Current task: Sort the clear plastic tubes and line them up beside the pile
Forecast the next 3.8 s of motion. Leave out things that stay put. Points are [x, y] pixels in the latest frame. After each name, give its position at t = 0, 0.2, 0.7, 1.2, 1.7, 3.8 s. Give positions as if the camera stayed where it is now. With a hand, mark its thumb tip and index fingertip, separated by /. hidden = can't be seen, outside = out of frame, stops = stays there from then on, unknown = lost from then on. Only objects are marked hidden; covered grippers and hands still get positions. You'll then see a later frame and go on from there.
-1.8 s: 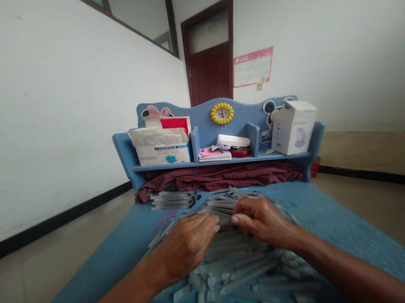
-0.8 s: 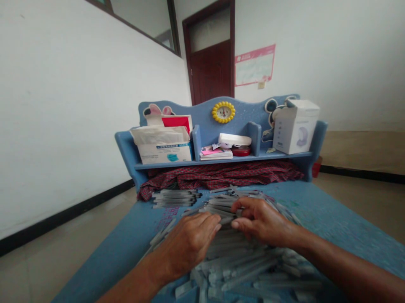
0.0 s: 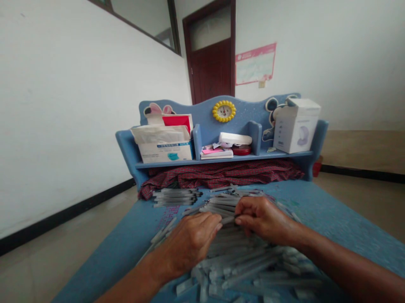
clear plastic pen tube: [226, 221] [226, 219] [208, 206] [197, 199] [199, 199] [182, 224]
thin pen refill with tip: hidden hidden [233, 199] [238, 193] [249, 200] hidden
left hand: [218, 227]/[223, 229] [218, 226]/[222, 228] [206, 213]/[211, 213] [196, 203]/[197, 205] [199, 203]/[201, 203] [181, 235]/[175, 249]
right hand: [238, 223]/[239, 223] [237, 220]/[240, 214] [246, 199]/[250, 194] [252, 195]/[254, 193] [269, 209]/[265, 209] [250, 218]/[261, 223]

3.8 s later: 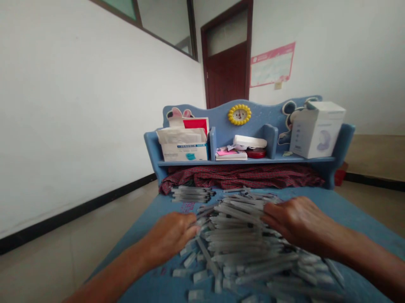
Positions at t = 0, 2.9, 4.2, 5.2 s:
clear plastic pen tube: [246, 207] hidden [239, 207] [237, 208]
left hand: [198, 227]/[193, 238] [217, 203]/[218, 205] [230, 214]/[233, 216] [231, 215]/[234, 216]
right hand: [265, 218]/[275, 224] [264, 224]/[259, 220] [245, 209]/[250, 216] [243, 210]/[250, 219]

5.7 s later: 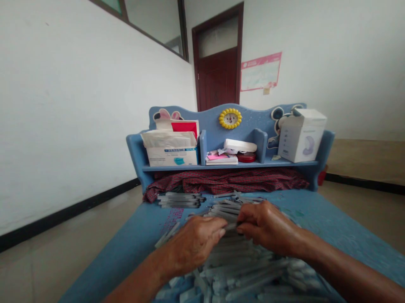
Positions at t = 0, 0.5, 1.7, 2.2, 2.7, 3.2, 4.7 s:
clear plastic pen tube: [230, 226] [229, 230] [198, 203] [201, 204] [205, 206] [216, 212] hidden
thin pen refill with tip: hidden hidden [239, 197] [243, 201] [246, 202] hidden hidden
left hand: [222, 232]/[227, 237] [221, 237]/[218, 242] [198, 207]/[196, 214] [202, 210]/[200, 217] [204, 210]/[201, 219] [215, 217]/[214, 226] unknown
right hand: [242, 230]/[243, 233] [243, 232]/[246, 238] [252, 198]/[253, 197] [260, 202]/[257, 204] [272, 211]/[264, 211] [250, 208]/[249, 208] [285, 221]/[293, 228]

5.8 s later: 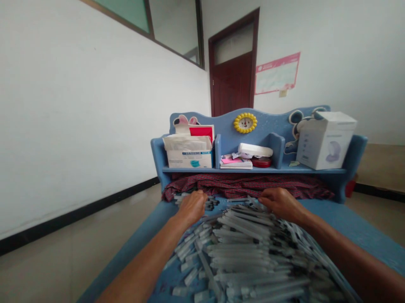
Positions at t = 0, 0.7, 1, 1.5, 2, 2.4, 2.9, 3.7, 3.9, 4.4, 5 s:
clear plastic pen tube: hidden [253, 192] [245, 206] [246, 211] [243, 216] [245, 219] [244, 217] [244, 216] [244, 217] [246, 218] [249, 224]
left hand: [203, 204]/[206, 206] [201, 207]/[204, 208] [207, 204]/[210, 204] [239, 221]/[243, 220] [237, 219]/[236, 222] [240, 223]/[239, 228] [239, 222]/[239, 225] [238, 222]/[238, 224] [238, 222]/[238, 225] [240, 223]/[240, 229] [243, 227]/[235, 246]
right hand: [261, 198]/[265, 208] [268, 192]/[271, 200] [259, 205]/[259, 212] [248, 216]/[253, 226] [254, 216]/[261, 229] [259, 222]/[261, 227] [257, 219]/[259, 225] [254, 220]/[255, 218] [253, 214]/[260, 222] [254, 221]/[262, 228] [260, 226]/[263, 224]

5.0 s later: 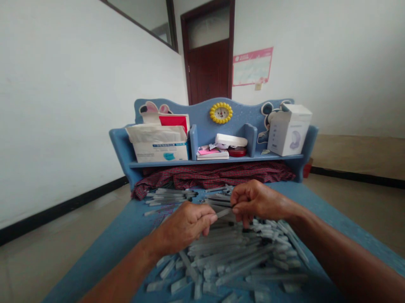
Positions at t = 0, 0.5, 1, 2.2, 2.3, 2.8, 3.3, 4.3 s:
clear plastic pen tube: [222, 213] [221, 210] [199, 198] [201, 204] [201, 203] [201, 202] [200, 201] [195, 198]
thin pen refill with tip: hidden hidden [230, 184] [224, 189] [225, 189] [227, 189] [230, 194] hidden
left hand: [216, 217]/[208, 236] [215, 216]/[213, 229] [197, 202]/[196, 211] [200, 208]/[199, 213] [199, 207]/[198, 212] [200, 206]/[199, 210] [199, 204]/[197, 210] [194, 201]/[192, 207]
right hand: [231, 214]/[235, 211] [230, 211]/[232, 203] [246, 179]/[250, 173] [238, 191]/[238, 193] [239, 190]/[239, 192] [242, 189]/[241, 190] [245, 195]/[242, 194] [245, 188]/[242, 193]

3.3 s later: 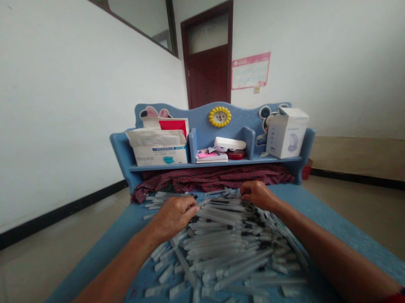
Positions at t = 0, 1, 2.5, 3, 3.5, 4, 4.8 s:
clear plastic pen tube: [199, 205] [194, 201] [194, 210] [180, 233] [166, 256] [180, 220] hidden
clear plastic pen tube: hidden hidden hidden hidden [238, 191] [222, 197] [221, 203]
left hand: [198, 208]/[196, 214] [193, 204]/[191, 211] [195, 214]/[190, 225] unknown
right hand: [244, 197]/[242, 197] [244, 191]/[241, 196] [230, 203]/[228, 206] unknown

